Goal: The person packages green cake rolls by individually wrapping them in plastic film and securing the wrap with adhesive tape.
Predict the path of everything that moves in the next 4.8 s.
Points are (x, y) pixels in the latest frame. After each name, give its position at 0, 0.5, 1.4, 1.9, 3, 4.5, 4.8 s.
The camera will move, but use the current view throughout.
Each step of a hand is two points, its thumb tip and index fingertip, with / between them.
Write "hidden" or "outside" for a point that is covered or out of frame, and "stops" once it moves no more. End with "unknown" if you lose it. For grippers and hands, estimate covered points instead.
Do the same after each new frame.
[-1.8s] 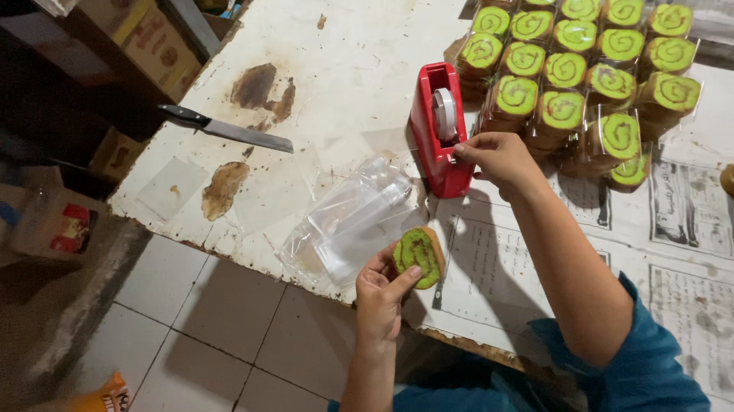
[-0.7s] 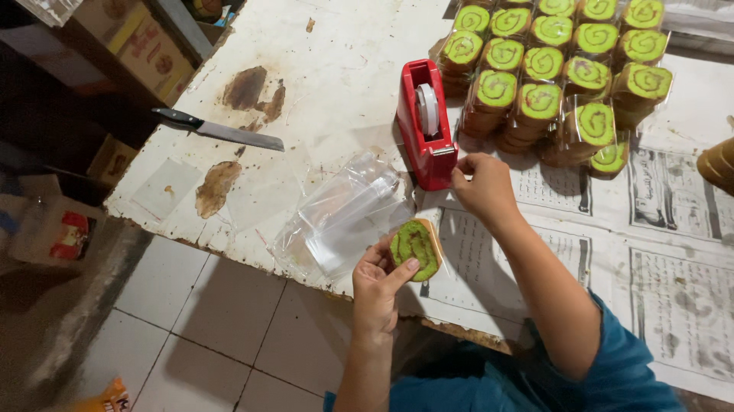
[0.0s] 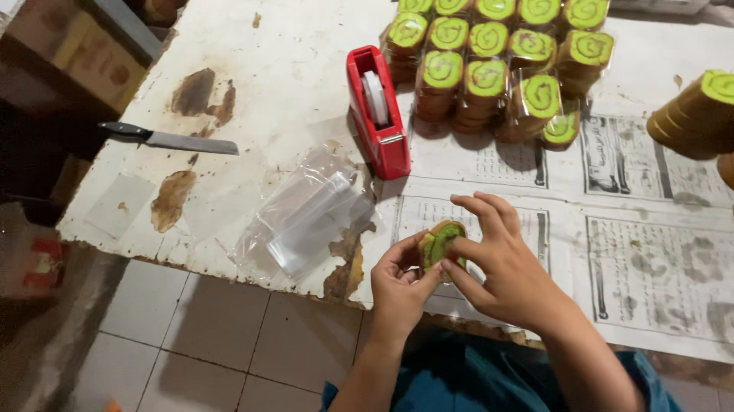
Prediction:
green swirl cake slice in clear wrap: (443, 246) (459, 246) (545, 234) (562, 117) stops
clear plastic wrapping sheet: hidden hidden hidden hidden (354, 234) (525, 253) (534, 252)
left hand: (451, 265)/(427, 234) (459, 263)/(444, 233) (480, 263)/(474, 238) (462, 250)/(467, 235) (375, 242)/(369, 228) (527, 265)/(547, 251) (524, 252)/(540, 238)
right hand: (445, 263)/(454, 263) (456, 257)/(467, 260) (554, 238)/(550, 239) (560, 111)/(574, 127) (489, 258)/(476, 247) outside outside

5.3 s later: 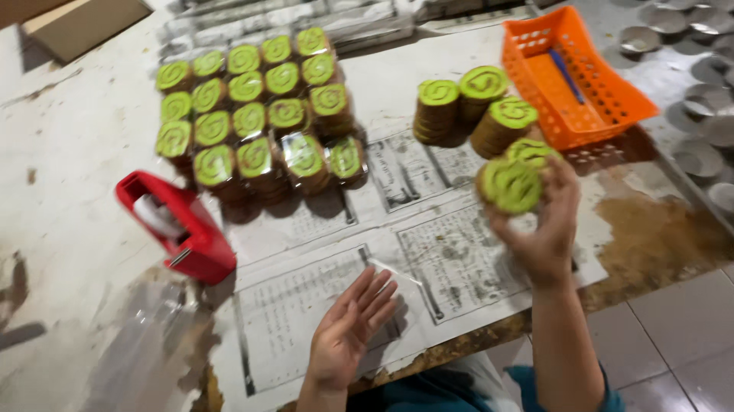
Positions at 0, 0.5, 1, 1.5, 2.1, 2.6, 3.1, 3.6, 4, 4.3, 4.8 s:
green swirl cake slice: (510, 185) (374, 308) (365, 315) (357, 316) (349, 318) (354, 325) (355, 339) (356, 337) (357, 339) (362, 334) (361, 330)
clear plastic wrapping sheet: (376, 295) (347, 335) (341, 336) (354, 322) (349, 321) (353, 326) (352, 341) (353, 341) (356, 344) (360, 337) (359, 333)
left hand: (354, 301)/(371, 272) (288, 316)/(348, 298) (319, 334)/(352, 290) (345, 317)/(355, 295) (338, 318)/(343, 306) (347, 322)/(350, 306) (348, 337)/(349, 315) (356, 341)/(353, 317) (361, 331)/(363, 316) (360, 330)/(360, 314) (362, 333)/(352, 305)
right hand: (491, 213)/(551, 159) (374, 339)/(379, 265) (361, 349)/(365, 272) (356, 348)/(348, 277) (401, 291)/(389, 293) (374, 334)/(391, 345) (374, 358)/(398, 361) (373, 362)/(387, 355) (378, 375)/(381, 371) (381, 337)/(375, 313) (374, 326)/(370, 309)

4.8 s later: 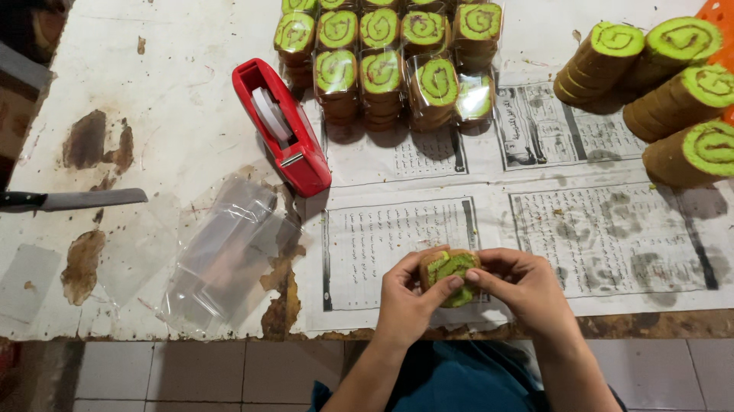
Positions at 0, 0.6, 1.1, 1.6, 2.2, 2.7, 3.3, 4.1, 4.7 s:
green swirl cake slice: (450, 277) (446, 276) (450, 273) (445, 276) (356, 263) (291, 285) (291, 289) (330, 289) (384, 291)
clear plastic wrapping sheet: (451, 279) (447, 280) (451, 275) (448, 276) (359, 262) (293, 284) (293, 288) (331, 289) (384, 291)
left hand: (461, 280)/(450, 250) (457, 281)/(447, 250) (462, 290)/(439, 241) (457, 287)/(438, 239) (368, 271)/(342, 232) (307, 290)/(285, 257) (309, 292)/(286, 259) (352, 293)/(321, 248) (406, 292)/(377, 243)
right hand: (468, 277)/(463, 260) (456, 275)/(461, 260) (456, 271)/(459, 260) (461, 258)/(457, 259) (353, 196)/(359, 182) (294, 150)/(301, 156) (314, 170)/(329, 181) (378, 290)/(364, 275) (412, 291)/(382, 244)

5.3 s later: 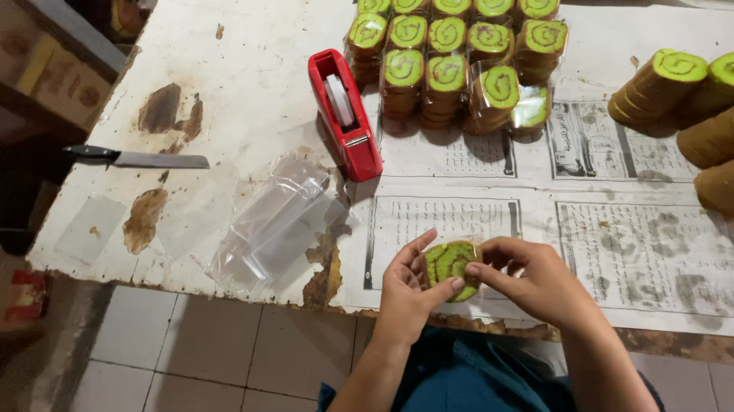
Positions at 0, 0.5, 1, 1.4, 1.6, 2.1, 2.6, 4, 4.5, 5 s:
green swirl cake slice: (452, 270) (561, 148) (537, 99) stops
green swirl cake slice: outside outside outside outside outside outside outside outside outside (577, 247)
clear plastic wrapping sheet: (453, 270) (561, 148) (537, 99) stops
clear plastic wrapping sheet: hidden hidden hidden hidden hidden (305, 240) (413, 240) (512, 258) (505, 255) (435, 225)
left hand: (460, 282)/(437, 232) (469, 265)/(460, 234) (412, 256)/(411, 240) (310, 253)/(292, 239) (334, 250)/(300, 235) (342, 246)/(330, 231) (468, 276)/(386, 212) (516, 238)/(539, 232) (505, 228)/(534, 229) (441, 218)/(453, 203)
right hand: (468, 270)/(470, 269) (576, 141)/(570, 157) (559, 89)/(576, 107) (521, 251)/(525, 232) (494, 262)/(500, 258) (476, 263)/(472, 246) (535, 242)/(530, 234) (704, 183)/outside outside (549, 271)/(545, 229)

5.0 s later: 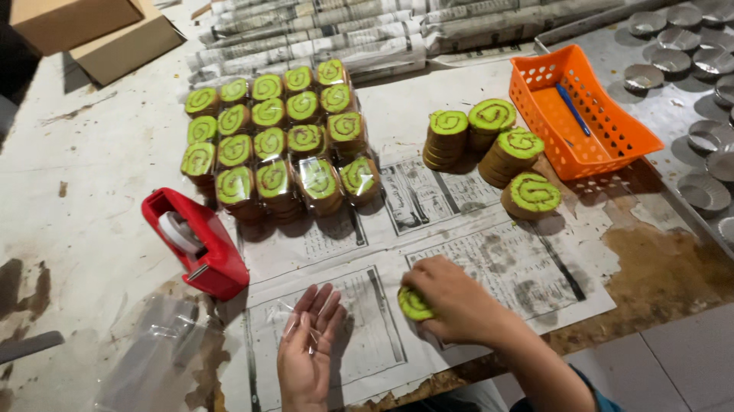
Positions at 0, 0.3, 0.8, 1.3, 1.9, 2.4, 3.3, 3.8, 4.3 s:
green swirl cake slice: (417, 301) (393, 313) (402, 301) (401, 297) (370, 316) (348, 330) (339, 332) (337, 337) (346, 351)
clear plastic wrapping sheet: (302, 322) (292, 329) (293, 330) (312, 331) (337, 333) (344, 342) (357, 327) (358, 331) (368, 347)
left hand: (303, 314)/(315, 291) (282, 324)/(286, 294) (267, 324)/(282, 294) (284, 330)/(304, 300) (313, 339)/(330, 305) (324, 337)/(354, 313) (347, 328)/(350, 313) (346, 330)/(345, 313) (368, 347)/(363, 323)
right hand: (417, 323)/(402, 285) (416, 324)/(380, 302) (393, 324)/(421, 273) (390, 309)/(423, 264) (375, 333)/(395, 286) (354, 343)/(373, 293) (380, 319)/(373, 303) (380, 330)/(397, 346) (383, 357)/(403, 366)

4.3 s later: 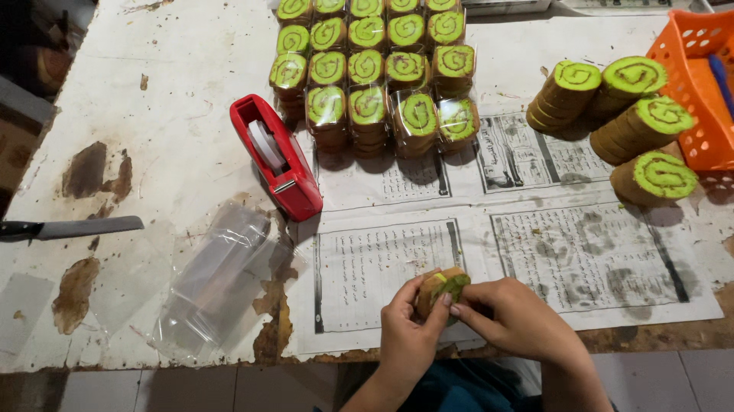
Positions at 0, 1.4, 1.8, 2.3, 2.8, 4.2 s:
green swirl cake slice: (443, 294) (430, 287) (429, 287) (437, 287) (437, 285) (312, 292)
clear plastic wrapping sheet: (444, 296) (431, 289) (430, 289) (438, 288) (438, 287) (314, 292)
left hand: (449, 296)/(442, 272) (434, 285)/(432, 266) (436, 290)/(429, 268) (429, 288)/(422, 265) (427, 287)/(420, 262) (311, 302)/(296, 277)
right hand: (456, 310)/(476, 323) (449, 290)/(444, 270) (440, 291)/(439, 271) (446, 289)/(444, 271) (444, 285)/(441, 269) (294, 185)/(305, 172)

